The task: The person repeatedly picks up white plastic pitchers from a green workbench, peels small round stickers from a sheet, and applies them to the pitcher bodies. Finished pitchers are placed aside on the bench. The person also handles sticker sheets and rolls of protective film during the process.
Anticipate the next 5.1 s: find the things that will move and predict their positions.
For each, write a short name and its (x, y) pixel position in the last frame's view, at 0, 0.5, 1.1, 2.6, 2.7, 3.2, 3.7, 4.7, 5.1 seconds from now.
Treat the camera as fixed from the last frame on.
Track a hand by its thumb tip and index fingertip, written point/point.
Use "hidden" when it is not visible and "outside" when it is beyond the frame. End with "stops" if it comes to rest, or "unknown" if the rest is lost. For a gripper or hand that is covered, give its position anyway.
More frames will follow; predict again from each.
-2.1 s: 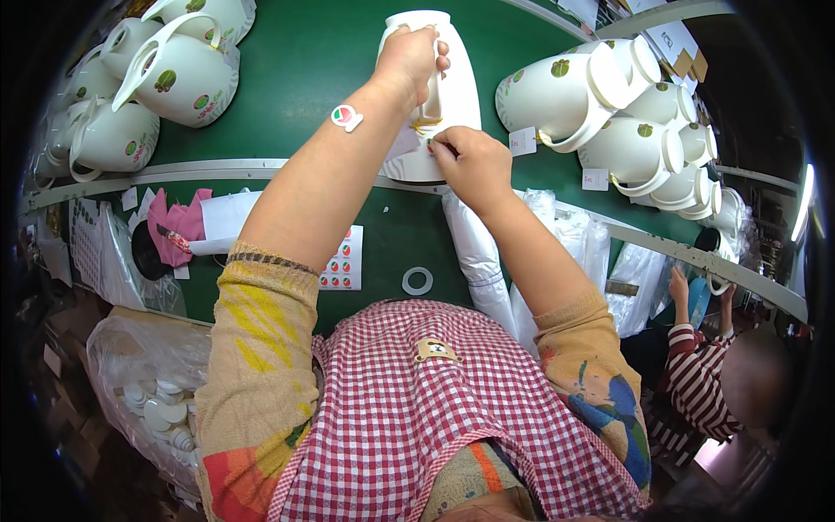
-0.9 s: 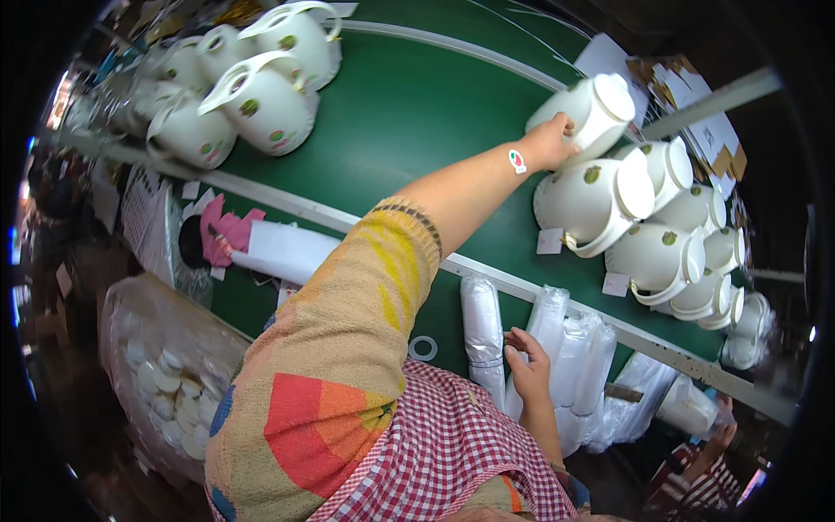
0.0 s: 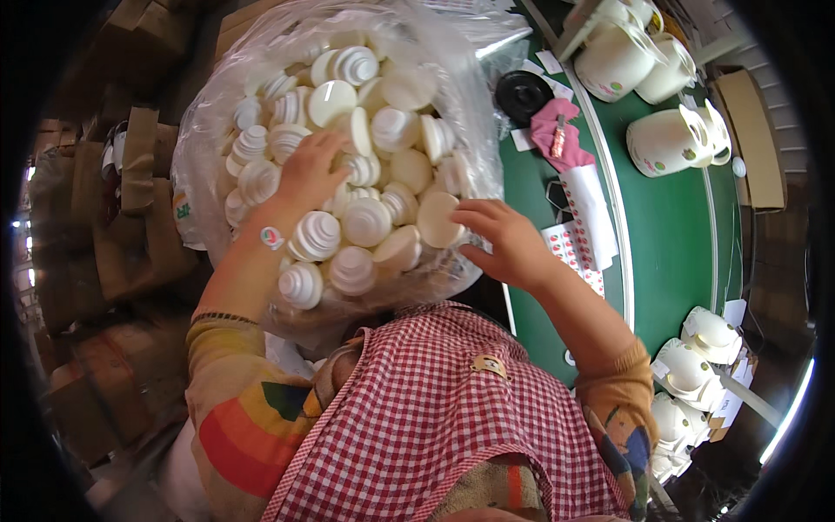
white plastic pitcher: (714, 134) (714, 134) (714, 134) (714, 134) (714, 134) (714, 134) (714, 134) (713, 161) (685, 314)
white screw lid: (441, 219) (415, 242) (710, 126) (709, 147) stops
white screw lid: (355, 133) (364, 166) (626, 55) (654, 49) stops
white screw lid: hidden hidden hidden (380, 136) (361, 126) (646, 165) (705, 71) (703, 78) (703, 78)
white screw lid: hidden hidden hidden (424, 167) (448, 179) (581, 364) (615, 349) (619, 363) (695, 380)
small round sticker: (271, 238) (283, 205) (544, 57) (316, 192) (287, 206) (510, 118) (654, 52) (692, 189) (652, 277)
left hand: (346, 169)/(349, 140) (361, 177)/(366, 142) (627, 72)/(628, 45) (370, 156)/(378, 116) (361, 152)/(367, 108) (619, 146)/(627, 121) (694, 55)/(683, 42) (728, 184)/(725, 185) (686, 316)/(679, 317)
right hand: (473, 251)/(461, 220) (432, 270)/(416, 222) (694, 123)/(713, 118) (418, 178)/(410, 132) (444, 208)/(448, 145) (578, 389)/(582, 352) (630, 361)/(614, 335) (628, 375)/(622, 351) (690, 391)/(703, 371)

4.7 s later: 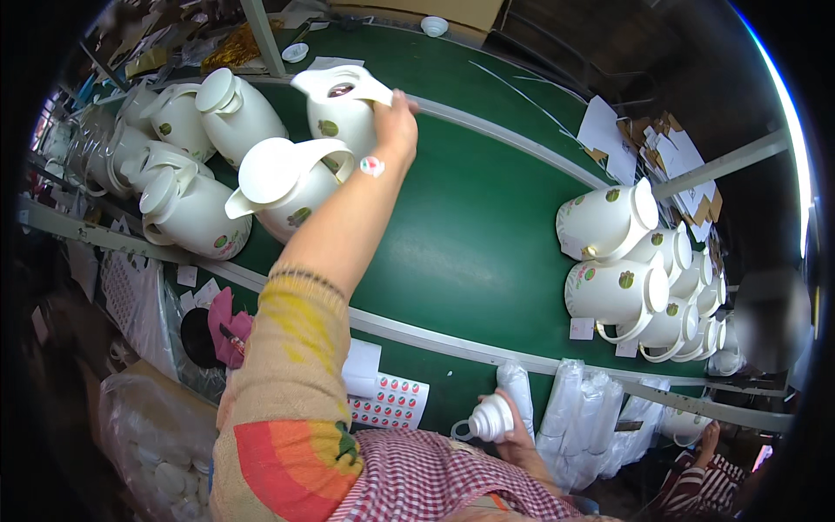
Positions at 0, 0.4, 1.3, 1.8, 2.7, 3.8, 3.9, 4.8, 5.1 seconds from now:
white plastic pitcher: (343, 115) (498, 326) (493, 372) (495, 368) (488, 372) (485, 251) (481, 255) (422, 272) (422, 272)
white plastic pitcher: (290, 193) (290, 193) (290, 193) (290, 193) (290, 193) (290, 193) (321, 201) (296, 248) (292, 246)
white screw lid: (269, 170) (269, 170) (269, 170) (269, 170) (269, 170) (269, 170) (297, 168) (263, 244) (272, 229)
white screw lid: (492, 418) (591, 368) (557, 379) (558, 360) (547, 379) (525, 221) (522, 226) hidden hidden
small round sticker: (372, 166) (368, 416) (398, 445) (392, 432) (376, 425) (370, 263) (371, 233) (299, 344) (306, 339)
left hand: (395, 91)/(398, 96) (485, 351)/(484, 352) (513, 405)/(506, 398) (508, 387)/(502, 380) (496, 388)/(494, 383) (409, 175)/(382, 165) (392, 149)/(363, 141) (360, 256)/(366, 269) (364, 249)/(372, 262)
right hand: (504, 432)/(495, 387) (585, 406)/(602, 327) (540, 392)/(557, 343) (549, 386)/(572, 330) (538, 393)/(545, 345) (514, 203)/(526, 172) (510, 206)/(514, 180) (336, 222)/(314, 174) (326, 194)/(330, 150)

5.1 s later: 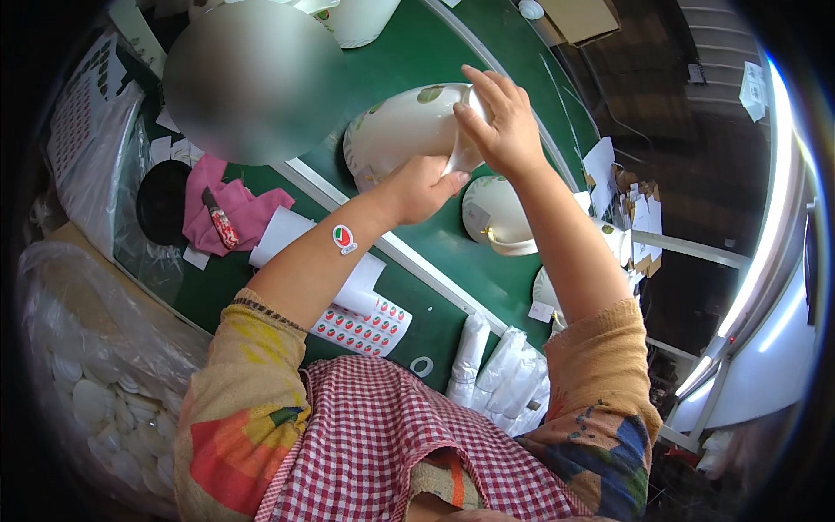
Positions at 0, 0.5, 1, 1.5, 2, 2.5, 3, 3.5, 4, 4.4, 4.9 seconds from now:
white plastic pitcher: (407, 134) (414, 133) (413, 118) (427, 136) (493, 133) (548, 120) stops
white plastic pitcher: hidden hidden hidden hidden (262, 60) (411, 131) (409, 143) (415, 148) (410, 146) (428, 152) (428, 169)
white plastic pitcher: (361, 20) (361, 20) (361, 20) (361, 20) (361, 20) (361, 20) (361, 20) (361, 20) (361, 20) (361, 20) (387, 10)
white screw lid: (475, 120) (486, 120) (461, 96) (477, 105) (537, 112) (550, 130) stops
white screw lid: hidden hidden hidden hidden (262, 2) (472, 91) (481, 129) (491, 135) (472, 122) (481, 142) (480, 155)
small round sticker: (343, 239) (330, 228) (309, 218) (381, 253) (132, 159) (275, 214) (310, 256) (298, 251) (303, 249) (340, 277) (247, 161)
left hand: (467, 173)/(458, 187) (451, 168)/(447, 177) (431, 150)/(421, 170) (475, 178)/(463, 178) (209, 51)/(202, 42) (413, 130)/(401, 119) (437, 174)/(422, 168) (426, 171)/(413, 170) (412, 160)/(402, 158) (432, 216)/(419, 206) (342, 53)/(332, 26)
right hand: (460, 106)/(473, 70) (469, 122)/(494, 85) (452, 137)/(459, 75) (451, 113)/(480, 74) (519, 112)/(539, 85) (450, 101)/(454, 51) (459, 135)/(475, 90) (471, 156)/(487, 103) (449, 134)/(464, 88) (418, 44)/(434, 17) (438, 20)/(429, 9)

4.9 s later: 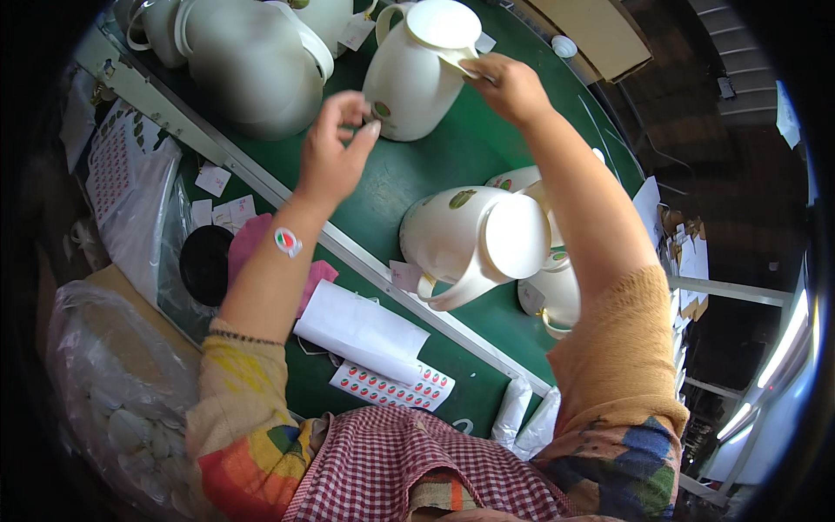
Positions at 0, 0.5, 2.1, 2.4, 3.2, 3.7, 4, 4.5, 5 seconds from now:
white plastic pitcher: (552, 290) (552, 290) (552, 290) (552, 290) (552, 290) (552, 290) (552, 290) (598, 369) (595, 363)
white plastic pitcher: (417, 74) (458, 139) (470, 140) (468, 152) (459, 117) stops
white screw lid: (442, 23) (489, 100) (499, 96) (489, 113) hidden hidden (505, 104) stops
small round sticker: (287, 241) (347, 219) (361, 220) (360, 223) (434, 385) (513, 433) (554, 403) (560, 385) (556, 365)
left hand: (376, 126)/(361, 96) (450, 136)/(431, 122) (463, 143)/(439, 129) (455, 147)/(437, 130) (517, 351)/(523, 345) (525, 360)/(526, 353) (556, 322)/(555, 310) (606, 311)/(601, 310) (604, 305)/(598, 301)
right hand: (473, 78)/(463, 66) (469, 121)/(477, 56) (482, 128)/(515, 81) (484, 134)/(496, 80) (485, 442)/(491, 431) (517, 433)/(521, 430) (558, 406)/(559, 404) (564, 388)/(562, 386) (564, 366)/(560, 361)

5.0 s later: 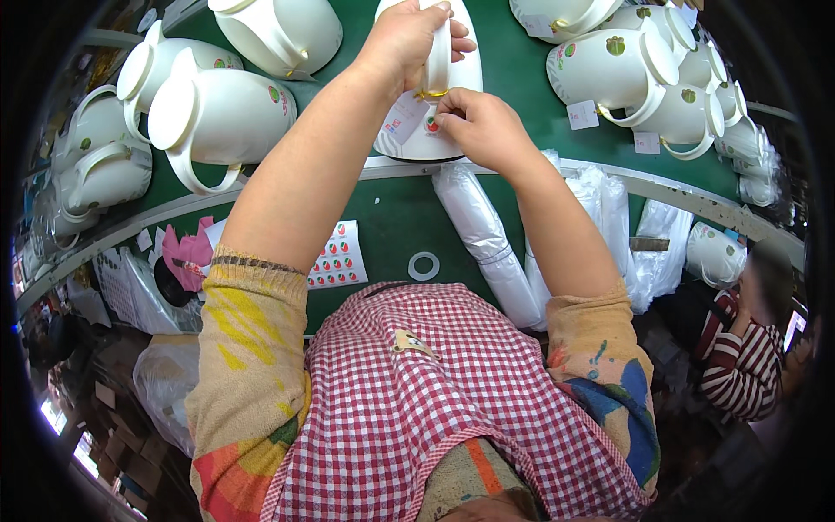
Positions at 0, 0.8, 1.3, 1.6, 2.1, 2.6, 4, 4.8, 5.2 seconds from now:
white plastic pitcher: (428, 81) (444, 73) (489, 16) (490, 35) stops
sheet of red and green stickers: (335, 256) (335, 256) (335, 256) (335, 256) (313, 273) (335, 272) (386, 331) (425, 247) (405, 310)
small round sticker: hidden hidden hidden hidden hidden hidden (379, 315) (324, 358) (304, 356)
left hand: (438, 13)/(440, 17) (458, 29)/(457, 31) (497, 6)/outside (402, 76)/(402, 61) (273, 283)/(260, 274) (303, 280)/(300, 270) (368, 323)/(378, 313) (395, 252)/(399, 241) (390, 294)/(400, 270)
right hand: (442, 119)/(440, 116) (445, 160)/(495, 93) (502, 217)/(506, 189) (418, 244)/(413, 218) (350, 254)/(349, 236) (356, 269)/(353, 225) (389, 319)/(378, 307) (360, 363)/(343, 360) (407, 306)/(406, 264)

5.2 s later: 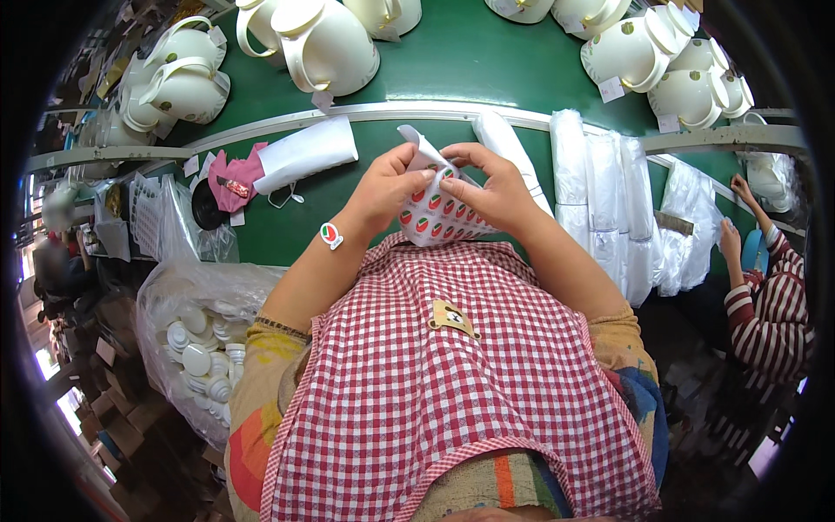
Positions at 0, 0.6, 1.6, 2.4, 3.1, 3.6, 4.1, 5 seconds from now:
sheet of red and green stickers: (441, 202) (441, 210) (440, 213) (447, 207) (481, 173) (442, 204) (442, 208) (452, 205)
small round sticker: (330, 235) (330, 250) (329, 251) (329, 247) (356, 217) (322, 232) (324, 241) (325, 240)
small round sticker: hidden hidden hidden (458, 173) (374, 201) (342, 221) (344, 229) (347, 230)
left hand: (429, 176)/(441, 158) (429, 193)/(443, 179) (435, 203)/(443, 189) (433, 199)/(441, 188) (443, 172)/(452, 166) (427, 190)/(436, 181) (429, 199)/(437, 189) (431, 199)/(440, 188)
right hand: (444, 189)/(447, 154) (456, 183)/(453, 171) (449, 198)/(441, 175) (468, 180)/(459, 174) (398, 221)/(383, 202) (460, 201)/(455, 176) (475, 197)/(465, 187) (486, 181)/(477, 179)

